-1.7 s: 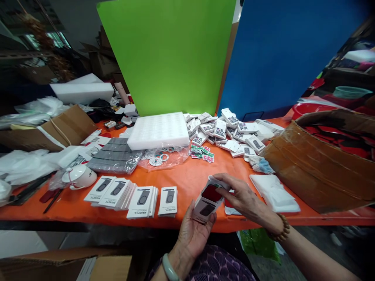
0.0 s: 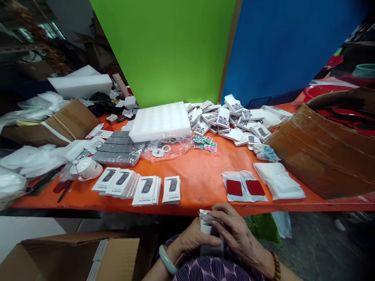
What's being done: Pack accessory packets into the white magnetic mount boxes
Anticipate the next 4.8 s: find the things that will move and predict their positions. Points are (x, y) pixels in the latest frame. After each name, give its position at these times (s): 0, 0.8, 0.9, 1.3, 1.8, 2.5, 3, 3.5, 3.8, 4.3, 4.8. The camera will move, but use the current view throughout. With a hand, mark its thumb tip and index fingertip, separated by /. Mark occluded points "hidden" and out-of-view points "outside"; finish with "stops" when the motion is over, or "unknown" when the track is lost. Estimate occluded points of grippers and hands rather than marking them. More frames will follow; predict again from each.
white magnetic mount box: (211, 237) (211, 239) (211, 238) (211, 236) (211, 236) (210, 238) (210, 228) (205, 211) (180, 184) (173, 185) (172, 187)
white magnetic mount box: (236, 134) (236, 134) (236, 134) (236, 134) (236, 134) (236, 134) (236, 134) (236, 134) (236, 134) (229, 133) (210, 199)
left hand: (222, 248)/(223, 220) (207, 232)/(201, 217) (203, 229)/(199, 215) (203, 221)/(205, 220) (207, 215)/(202, 208) (205, 215)/(205, 217) (206, 219)/(203, 224) (204, 218)/(200, 199) (182, 190)/(178, 176) (178, 189)/(173, 177) (217, 207)/(214, 190)
right hand: (214, 225)/(206, 219) (211, 222)/(209, 232) (211, 222)/(208, 229) (217, 231)/(216, 217) (215, 216)/(216, 214) (210, 214)/(213, 219) (206, 215)/(210, 217) (206, 199)/(207, 201) (209, 157)/(209, 149) (229, 136)/(232, 130) (218, 194)/(212, 187)

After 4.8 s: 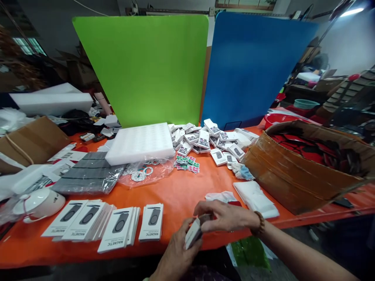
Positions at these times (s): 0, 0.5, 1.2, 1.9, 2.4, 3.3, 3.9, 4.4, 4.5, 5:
white magnetic mount box: (193, 233) (187, 245) (187, 244) (196, 253) (196, 257) (197, 263) (193, 275) (194, 280) (193, 280) outside
red pad accessory packet: (216, 198) (216, 198) (210, 205) (200, 214) (195, 220) (191, 235) hidden hidden hidden hidden
left hand: (201, 242)/(198, 220) (176, 228)/(194, 244) (177, 224)/(195, 242) (183, 229)/(204, 245) (179, 232)/(204, 251) (190, 247)/(202, 239) (188, 265)/(189, 251) (190, 248)/(184, 247) (190, 249)/(185, 241) (190, 256)/(189, 257)
right hand: (201, 226)/(195, 218) (210, 192)/(213, 196) (209, 192)/(213, 192) (200, 209)/(196, 201) (196, 214)/(196, 210) (192, 238)/(192, 249) (199, 252)/(202, 245) (195, 252)/(200, 253) (195, 252)/(197, 243) (193, 258)/(194, 262)

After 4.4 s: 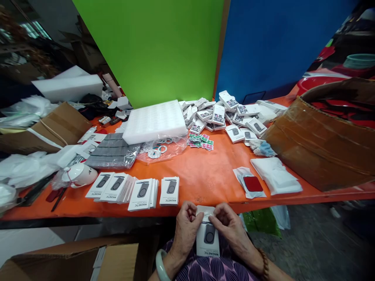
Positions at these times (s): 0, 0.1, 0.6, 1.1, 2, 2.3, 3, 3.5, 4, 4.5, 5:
white magnetic mount box: (208, 235) (208, 235) (208, 238) (207, 237) (169, 186) stops
white magnetic mount box: (234, 133) (234, 133) (234, 133) (234, 133) (234, 133) (231, 131) (205, 195) (209, 205) (212, 208) (214, 220) (208, 218)
red pad accessory packet: (252, 183) (252, 183) (252, 183) (252, 183) (252, 183) (252, 183) (252, 183) (250, 178) (242, 181) (222, 187) (209, 193)
left hand: (204, 212)/(199, 211) (204, 212)/(199, 206) (205, 217)/(203, 218) (203, 217)/(202, 219) (174, 187)/(171, 177) unknown
right hand: (209, 215)/(214, 216) (209, 215)/(210, 208) (207, 219)/(208, 222) (207, 214)/(208, 221) (227, 141)/(230, 133) (230, 139)/(236, 131) (234, 175)/(232, 170) (241, 163)/(248, 168) (239, 177)/(230, 171) (217, 185)/(209, 176) (208, 197)/(203, 186)

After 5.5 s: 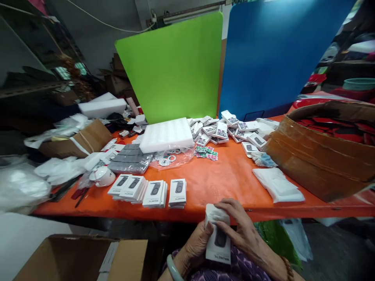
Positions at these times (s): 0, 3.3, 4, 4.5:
white magnetic mount box: (219, 238) (184, 275) (172, 195) hidden
stack of white boxes: (178, 195) (178, 195) (178, 195) (188, 195)
left hand: (213, 223)/(226, 219) (184, 263)/(186, 260) (175, 198)/(173, 197) (193, 206)/(172, 196)
right hand: (218, 223)/(215, 210) (190, 265)/(188, 261) (175, 176)/(178, 175) (191, 180)/(184, 177)

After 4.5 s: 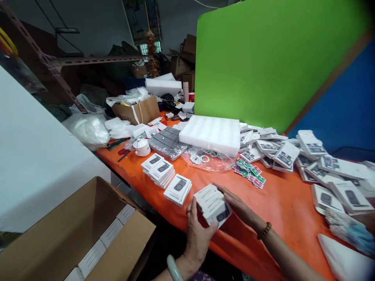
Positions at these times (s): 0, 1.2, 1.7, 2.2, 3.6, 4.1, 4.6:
stack of white boxes: (212, 206) (221, 205) (224, 210) (131, 242) (132, 231) (131, 235) (131, 227)
left hand: (213, 222)/(194, 197) (227, 231)/(205, 185) (221, 228)/(217, 197) outside/(112, 225) (128, 227)/(129, 224) unknown
right hand: (223, 195)/(214, 185) (231, 222)/(223, 184) unknown

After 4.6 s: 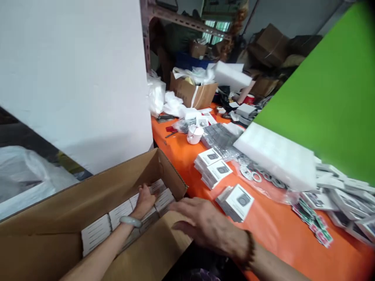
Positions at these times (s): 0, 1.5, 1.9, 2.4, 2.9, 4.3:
stack of white boxes: (236, 203) (259, 221) (260, 221) (259, 228) (210, 239) (149, 192)
left hand: (157, 182)/(153, 180) (272, 227)/(242, 194) (271, 229)/(247, 195) (262, 253)/(256, 209) (210, 266)/(198, 206) (153, 202)/(148, 187)
right hand: (188, 220)/(181, 207) (291, 216)/(263, 198) (275, 236)/(262, 200) unknown

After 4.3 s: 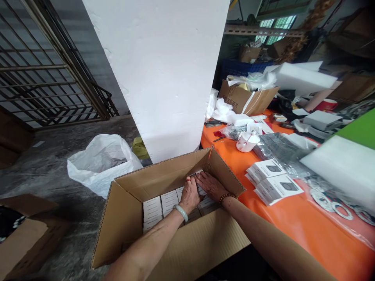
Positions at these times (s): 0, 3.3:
stack of white boxes: (199, 186) (230, 192)
left hand: (201, 196)/(198, 181) (296, 188)/(278, 185)

